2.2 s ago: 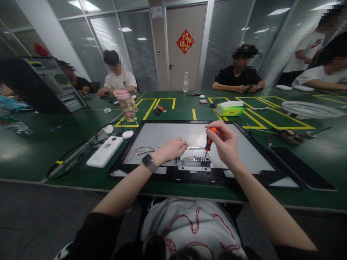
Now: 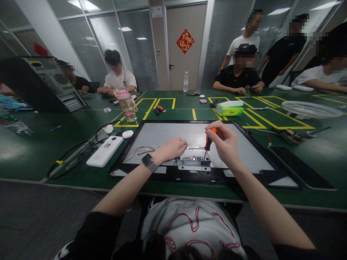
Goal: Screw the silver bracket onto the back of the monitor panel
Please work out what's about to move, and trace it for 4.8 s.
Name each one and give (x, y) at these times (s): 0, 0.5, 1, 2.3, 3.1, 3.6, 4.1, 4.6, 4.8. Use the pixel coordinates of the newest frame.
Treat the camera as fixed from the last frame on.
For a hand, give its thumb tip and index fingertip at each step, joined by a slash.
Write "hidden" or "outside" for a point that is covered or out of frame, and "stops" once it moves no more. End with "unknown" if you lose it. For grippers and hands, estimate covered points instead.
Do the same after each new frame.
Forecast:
orange and black screwdriver: (208, 144) (204, 143) (199, 142) (187, 145) (193, 146) stops
right hand: (206, 130)/(205, 130) (201, 134)/(198, 126) (203, 129)/(205, 123) (189, 135)/(180, 127) (199, 135)/(195, 133) (198, 135)/(188, 130) (195, 134)/(191, 129) (199, 133)/(195, 131) (200, 131)/(193, 130)

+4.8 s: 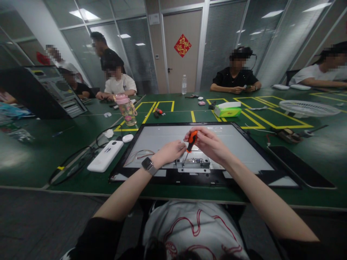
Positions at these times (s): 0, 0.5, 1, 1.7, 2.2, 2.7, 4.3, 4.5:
right hand: (197, 134)/(191, 132) (199, 134)/(194, 136) (197, 140)/(193, 140) (197, 134)/(188, 129) (196, 135)/(188, 128) (194, 137)/(189, 132) (194, 141)/(189, 139) (193, 141)/(187, 137)

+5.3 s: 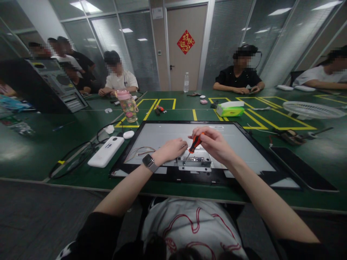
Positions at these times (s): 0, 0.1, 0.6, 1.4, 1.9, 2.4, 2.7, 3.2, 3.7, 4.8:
right hand: (200, 136)/(196, 135) (200, 135)/(194, 133) (201, 133)/(193, 131) (195, 137)/(192, 129) (196, 135)/(192, 129) (196, 135)/(191, 127) (198, 133)/(190, 124) (198, 134)/(192, 128) (199, 132)/(191, 125) (197, 134)/(193, 128)

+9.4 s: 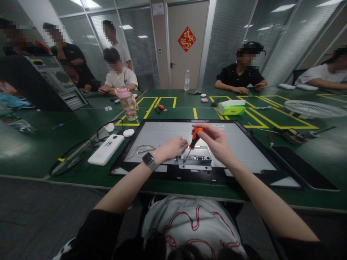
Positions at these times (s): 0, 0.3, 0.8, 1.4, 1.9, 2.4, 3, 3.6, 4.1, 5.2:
orange and black screwdriver: (194, 144) (193, 143) (194, 145) (192, 144) (193, 144) (192, 143) (191, 142) (207, 140) stops
right hand: (198, 131)/(192, 127) (201, 130)/(193, 124) (198, 133)/(192, 127) (198, 133)/(192, 127) (199, 133)/(192, 127) (197, 133)/(191, 125) (197, 136)/(190, 124) (205, 127)/(203, 121) (200, 131)/(198, 126) (201, 129)/(199, 124)

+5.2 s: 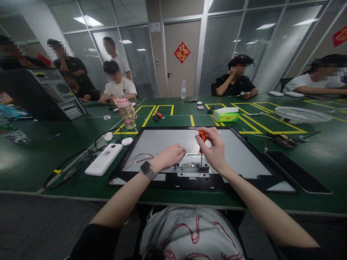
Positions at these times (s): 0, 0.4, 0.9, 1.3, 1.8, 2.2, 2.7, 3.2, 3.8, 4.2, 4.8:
orange and black screwdriver: (202, 147) (201, 149) (208, 151) (210, 151) (212, 150) (208, 150) (203, 150) stops
right hand: (197, 137)/(195, 132) (195, 140)/(194, 136) (209, 129)/(210, 141) (209, 130)/(210, 142) (214, 128)/(213, 140) (210, 131)/(207, 143) (202, 133)/(199, 135) (207, 133)/(199, 136) (209, 138)/(205, 139) (209, 138)/(205, 137) (208, 137)/(203, 136)

